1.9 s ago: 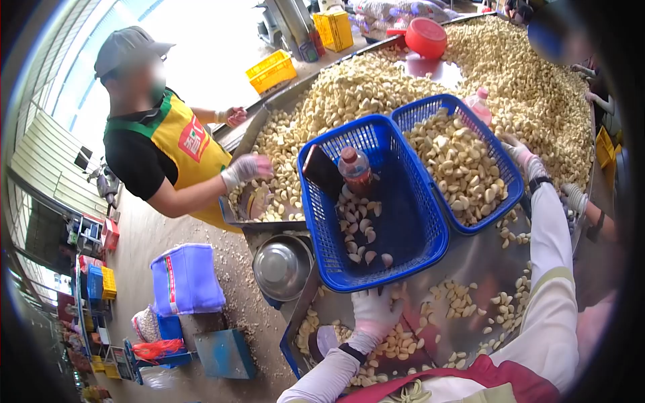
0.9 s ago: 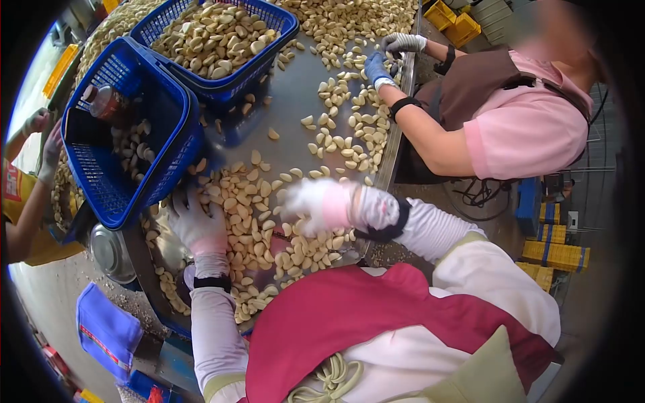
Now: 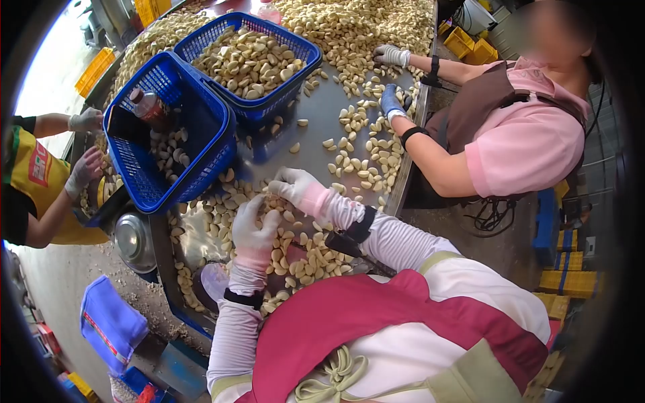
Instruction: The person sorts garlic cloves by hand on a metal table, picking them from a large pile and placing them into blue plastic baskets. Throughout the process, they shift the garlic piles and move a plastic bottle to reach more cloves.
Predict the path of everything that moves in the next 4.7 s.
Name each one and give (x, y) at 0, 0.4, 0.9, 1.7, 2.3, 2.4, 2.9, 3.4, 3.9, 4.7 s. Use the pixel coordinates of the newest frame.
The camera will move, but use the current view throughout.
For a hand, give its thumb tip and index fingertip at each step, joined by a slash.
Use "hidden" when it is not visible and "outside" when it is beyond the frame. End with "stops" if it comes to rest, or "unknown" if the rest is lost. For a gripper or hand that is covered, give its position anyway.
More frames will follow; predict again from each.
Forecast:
loose peeled garlic cloves: (287, 242) (291, 238) (269, 253) (269, 238) stops
left hand: (268, 212)/(256, 196) (269, 228)/(259, 202) (226, 230)/(210, 212) (223, 230)/(209, 212) stops
right hand: (270, 183)/(272, 189) (290, 199)/(286, 191) (229, 198)/(228, 187) (311, 190)/(306, 186) (252, 70)/(256, 61) (244, 109)/(245, 98) (269, 171)/(261, 166) (266, 163)/(263, 154) (260, 160)/(258, 155) (255, 181)/(249, 176)

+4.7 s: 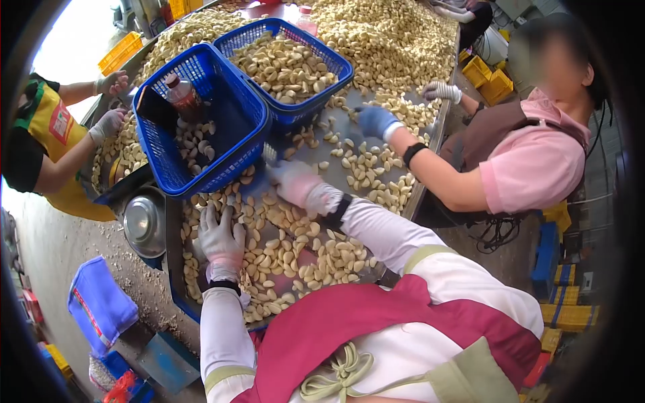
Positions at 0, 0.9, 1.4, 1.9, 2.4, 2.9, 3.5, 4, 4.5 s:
loose peeled garlic cloves: (287, 242) (278, 253) (286, 253) (292, 249) (289, 243) (291, 241) (289, 249) (286, 250) (280, 252)
right hand: (276, 183)/(272, 177) (273, 196)/(265, 192) (295, 216)/(292, 211) (335, 255)/(322, 260) (325, 232)/(325, 226) (318, 133)/(314, 116) (326, 227)/(315, 219) (323, 236)/(314, 233) (317, 258)/(311, 255)

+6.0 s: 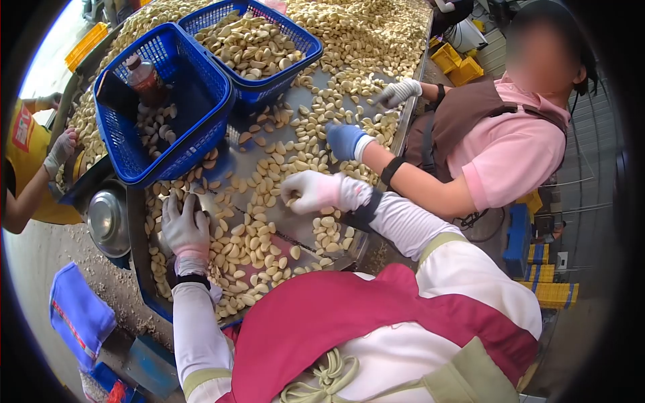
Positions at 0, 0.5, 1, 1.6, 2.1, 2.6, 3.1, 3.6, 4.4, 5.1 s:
loose peeled garlic cloves: (254, 234) (257, 232) (255, 233) (255, 230) (256, 228) (255, 230) (256, 228) (256, 222) (250, 215) (253, 217)
handful of garlic cloves: hidden hidden hidden hidden hidden hidden (300, 180) (283, 71) hidden hidden
right hand: (294, 209)/(290, 206) (316, 216)/(312, 215) (345, 231)/(340, 221) (331, 198)/(326, 185) (306, 197)/(303, 190) (288, 206)/(286, 200) (298, 187)/(295, 177) (290, 70)/(278, 72) (282, 184)/(287, 149) (275, 120)/(272, 111)

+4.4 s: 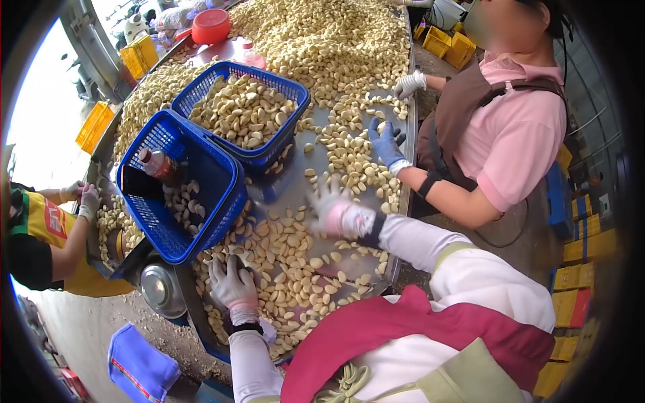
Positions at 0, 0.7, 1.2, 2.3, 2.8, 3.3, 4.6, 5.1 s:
loose peeled garlic cloves: (287, 262) (291, 264) (292, 264) (293, 281) (325, 294) (325, 294) (325, 294) (322, 278)
left hand: (241, 270)/(232, 256) (241, 270)/(232, 257) (240, 270)/(231, 257) (240, 271)/(231, 256) (286, 264)/(275, 241) (305, 262)/(292, 241) (276, 253)/(284, 246) (307, 292)/(301, 266)
right hand: (309, 229)/(306, 196) (289, 171)/(284, 162) (288, 212)/(280, 209) (268, 236)/(261, 226) (303, 256)/(297, 250) (293, 243)/(294, 225) (303, 264)/(307, 271) (344, 275)/(327, 260)

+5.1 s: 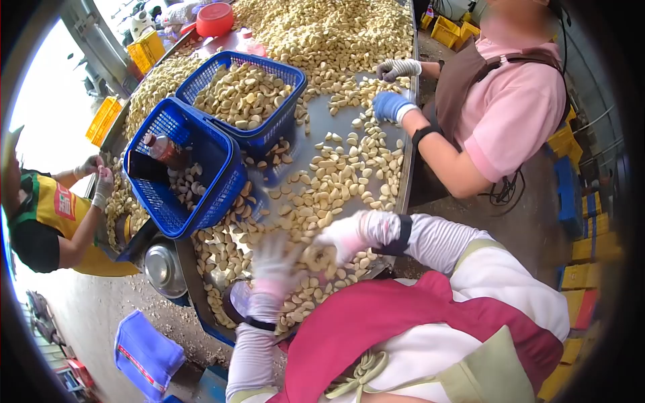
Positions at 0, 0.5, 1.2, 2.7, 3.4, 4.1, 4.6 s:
loose peeled garlic cloves: (312, 254) (278, 244) (281, 254) (263, 251) (272, 314) (332, 237) (325, 274)
left hand: (303, 272)/(297, 245) (235, 259)/(215, 241) (233, 259)/(213, 241) (240, 253)/(229, 242) (254, 309)/(247, 290) (241, 244)/(221, 232) (306, 289)/(294, 278)
right hand: (339, 256)/(324, 240) (291, 204)/(291, 201) (334, 211)/(313, 186) (259, 223)/(243, 190) (277, 308)/(243, 299) (364, 200)/(353, 167) (346, 261)/(334, 245)

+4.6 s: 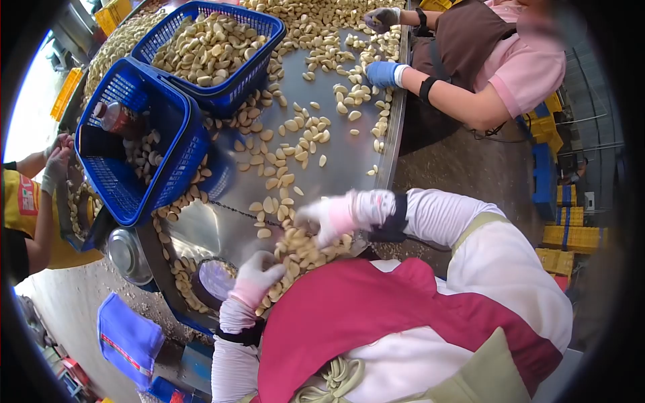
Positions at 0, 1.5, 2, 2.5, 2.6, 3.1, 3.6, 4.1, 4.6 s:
loose peeled garlic cloves: (300, 250) (247, 222) (267, 199) (266, 203) (266, 203) (266, 203) (266, 193) (267, 194) (259, 192)
left hand: (281, 270)/(266, 256) (192, 226)/(177, 218) (190, 228)/(176, 219) (190, 229)/(176, 219) (191, 230)/(177, 220) (195, 223)/(179, 214) (193, 230)/(177, 219) (190, 227)/(177, 219) (221, 218)/(204, 202)
right hand: (324, 238)/(310, 219) (244, 229)/(226, 215) (259, 147)/(260, 124) (290, 51)/(291, 41) (280, 31)/(286, 14) (250, 24)/(256, 21) (260, 145)/(261, 111) (286, 167)/(279, 161) (276, 178)/(279, 176)

